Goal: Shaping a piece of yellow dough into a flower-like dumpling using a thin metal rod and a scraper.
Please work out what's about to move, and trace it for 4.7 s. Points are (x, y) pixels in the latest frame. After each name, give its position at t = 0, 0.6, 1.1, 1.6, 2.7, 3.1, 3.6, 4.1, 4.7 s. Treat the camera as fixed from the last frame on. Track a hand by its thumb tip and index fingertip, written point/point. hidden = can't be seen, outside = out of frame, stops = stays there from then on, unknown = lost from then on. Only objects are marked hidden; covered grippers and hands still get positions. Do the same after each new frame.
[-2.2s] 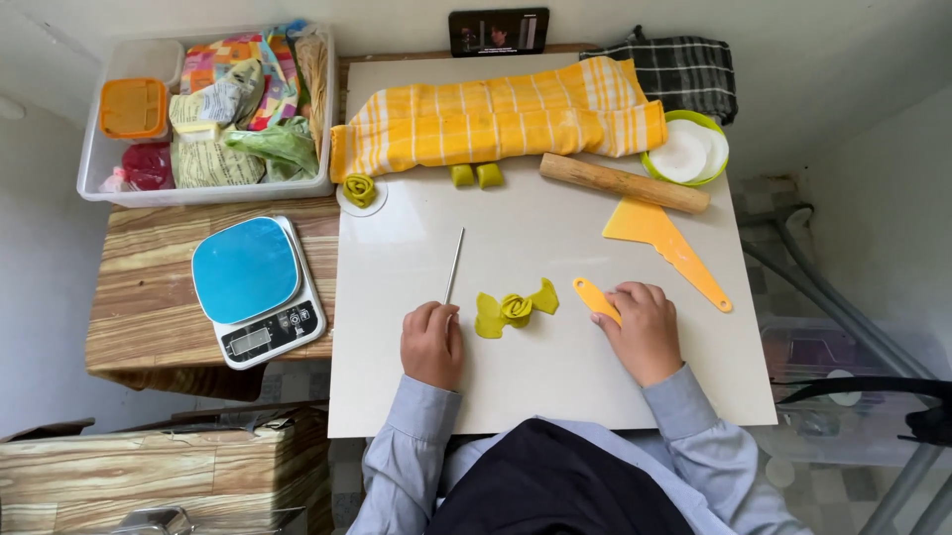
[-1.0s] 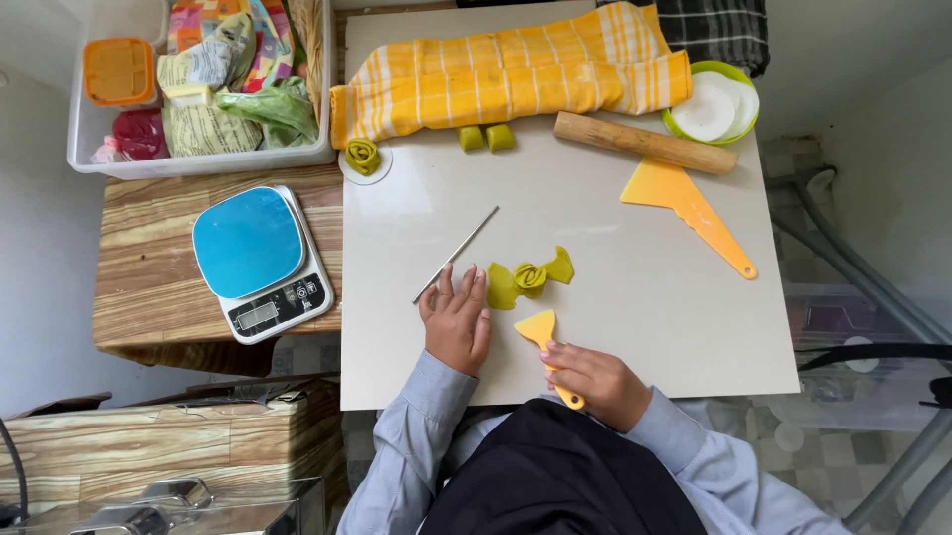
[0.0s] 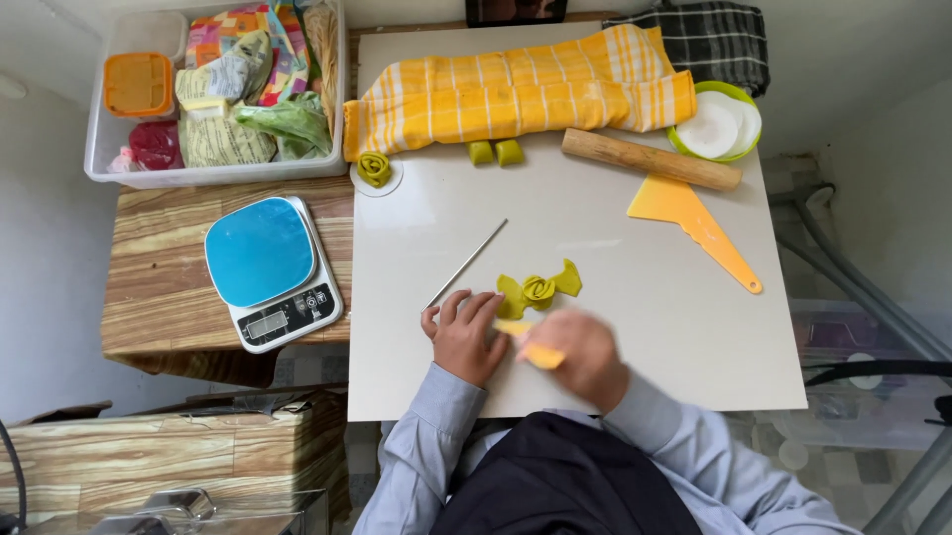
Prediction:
small yellow scraper: (530, 342) (498, 239) (486, 272) (504, 253) (608, 350) stops
left hand: (499, 331)/(500, 298) (515, 323)/(474, 281) (511, 318)/(475, 292) (512, 307)/(502, 312) (516, 303)/(507, 281) (518, 307)/(507, 284) stops
right hand: (522, 345)/(526, 335) (471, 223)/(484, 224) (449, 274)/(464, 259) (483, 241)/(485, 245) (524, 262)/(504, 261) (520, 278)/(515, 276) (525, 274)/(530, 272) (528, 273)/(539, 275) (524, 271)/(540, 276)

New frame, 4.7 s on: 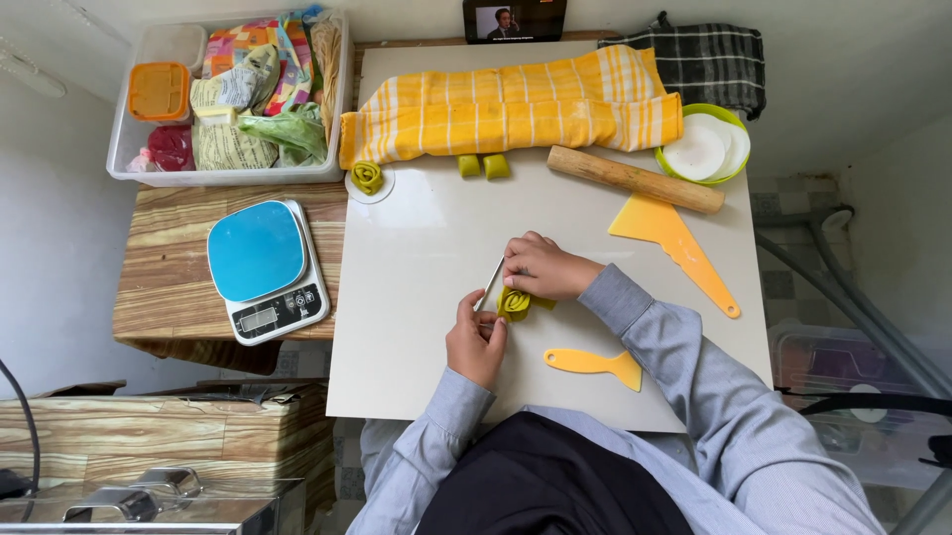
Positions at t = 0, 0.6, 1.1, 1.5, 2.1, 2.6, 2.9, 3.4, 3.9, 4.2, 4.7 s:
thin metal rod: (485, 293) (485, 293) (485, 293) (485, 293) (446, 262) (590, 234) (585, 246) (569, 250) stops
left hand: (499, 321)/(483, 292) (506, 324)/(495, 292) (509, 319)/(498, 287) (512, 321)/(497, 283) (506, 326)/(491, 280) (501, 316)/(489, 273) (494, 299)/(486, 268) (496, 285)/(488, 264) (494, 287)/(490, 266) (497, 289)/(491, 265) (496, 299)/(493, 268)
right hand: (502, 281)/(518, 287) (507, 283)/(514, 283) (508, 285)/(513, 280) (506, 280)/(512, 277) (474, 244)/(485, 243) (585, 246)/(591, 233) (553, 266)/(553, 264) (540, 271)/(545, 268) stops

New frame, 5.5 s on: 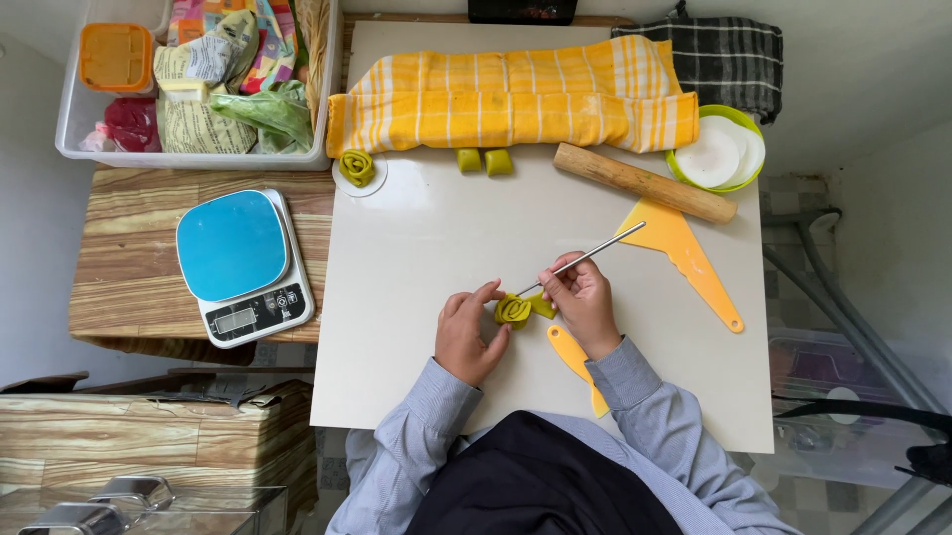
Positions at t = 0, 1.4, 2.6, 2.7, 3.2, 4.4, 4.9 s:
thin metal rod: (579, 260) (587, 330) (551, 295) stops
left hand: (505, 326)/(496, 280) (508, 233)/(518, 213) (515, 272)/(504, 267) (519, 267)/(504, 262) (511, 285)/(502, 277) (518, 263)/(514, 251) (511, 262)/(509, 258)
right hand: (545, 273)/(554, 271) (597, 358)/(596, 335) (583, 302)/(598, 308) (584, 298)/(601, 303) (580, 324)/(591, 290) (579, 306)/(596, 271) (574, 329)/(584, 317)

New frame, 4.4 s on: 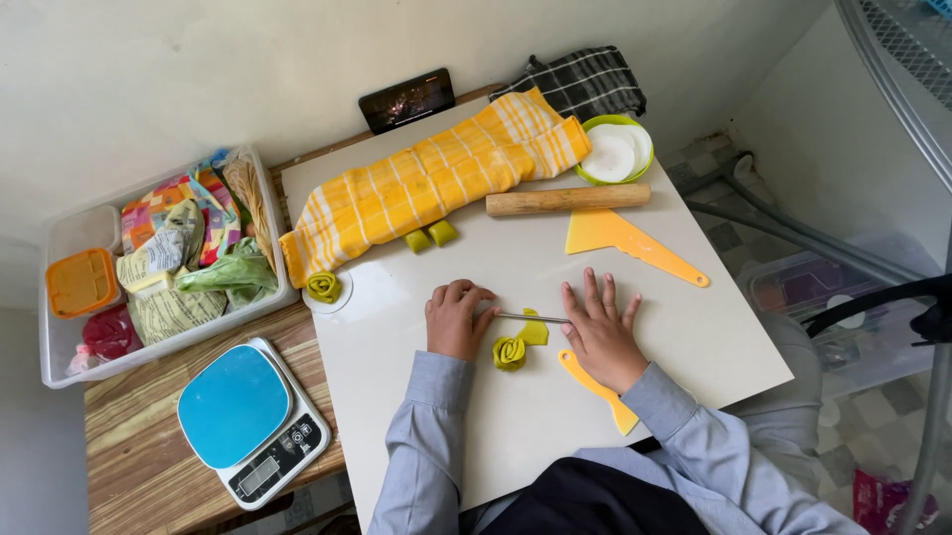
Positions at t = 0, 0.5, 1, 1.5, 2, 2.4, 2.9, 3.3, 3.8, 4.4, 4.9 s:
thin metal rod: (538, 318) (536, 324) (537, 310) (525, 336) stops
small yellow scraper: (599, 388) (599, 388) (629, 315) stops
right hand: (565, 323)/(566, 288) (571, 346)/(575, 332) (612, 313)/(626, 262) (562, 364)/(562, 354) (557, 366)/(559, 365) (568, 358)/(572, 356) (558, 373)/(564, 376) (560, 368)/(567, 371) (570, 353)/(581, 351) (562, 365)/(577, 367) (568, 357)/(581, 357)

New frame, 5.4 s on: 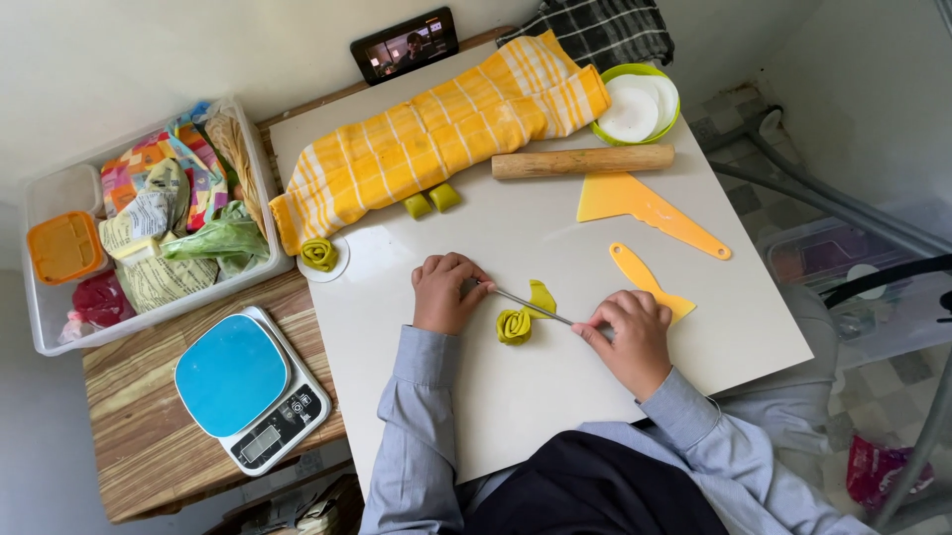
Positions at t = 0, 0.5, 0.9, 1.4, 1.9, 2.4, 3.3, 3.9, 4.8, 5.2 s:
right hand: (579, 328)/(596, 329) (578, 325)/(584, 326) (585, 305)/(591, 303) (577, 320)/(584, 319) (575, 317)/(581, 313) (581, 312)/(585, 310) (577, 316)/(583, 315) (576, 316)/(581, 314) (573, 319)/(579, 318) (576, 297)/(582, 298)

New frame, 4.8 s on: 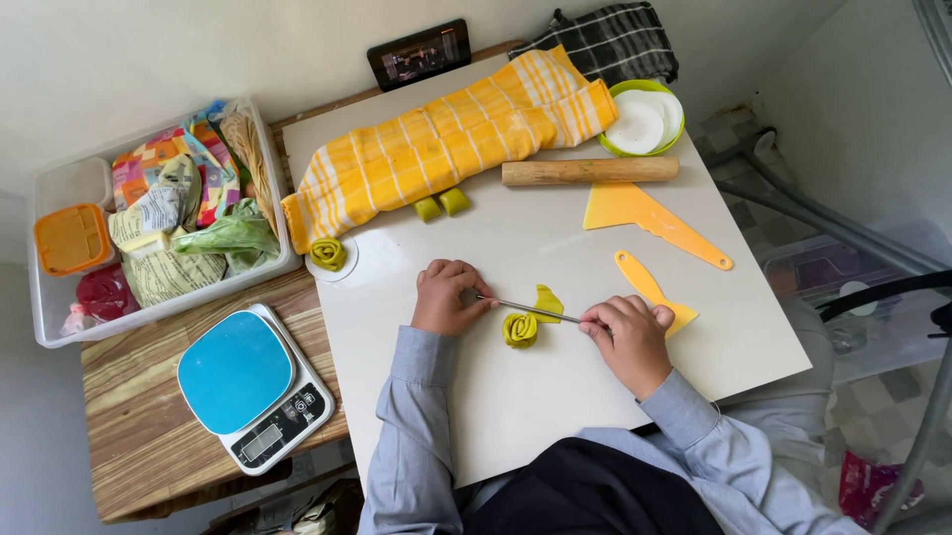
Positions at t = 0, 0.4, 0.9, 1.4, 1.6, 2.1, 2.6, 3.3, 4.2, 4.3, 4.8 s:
left hand: (496, 304)/(485, 298) (498, 290)/(485, 289) (496, 300)/(485, 298) (497, 285)/(485, 286) (496, 301)/(485, 297) (496, 286)/(485, 285) (494, 302)/(486, 296) (495, 299)/(489, 293) (497, 300)/(487, 294) (496, 301)/(488, 295) (498, 283)/(486, 284)
right hand: (582, 323)/(587, 323) (585, 301)/(590, 303) (575, 315)/(583, 316) (577, 299)/(585, 302) (573, 316)/(582, 317) (578, 295)/(585, 296) (573, 327)/(582, 325) (575, 331)/(583, 327) (576, 326)/(588, 329) (575, 327)/(587, 330) (579, 302)/(592, 304)

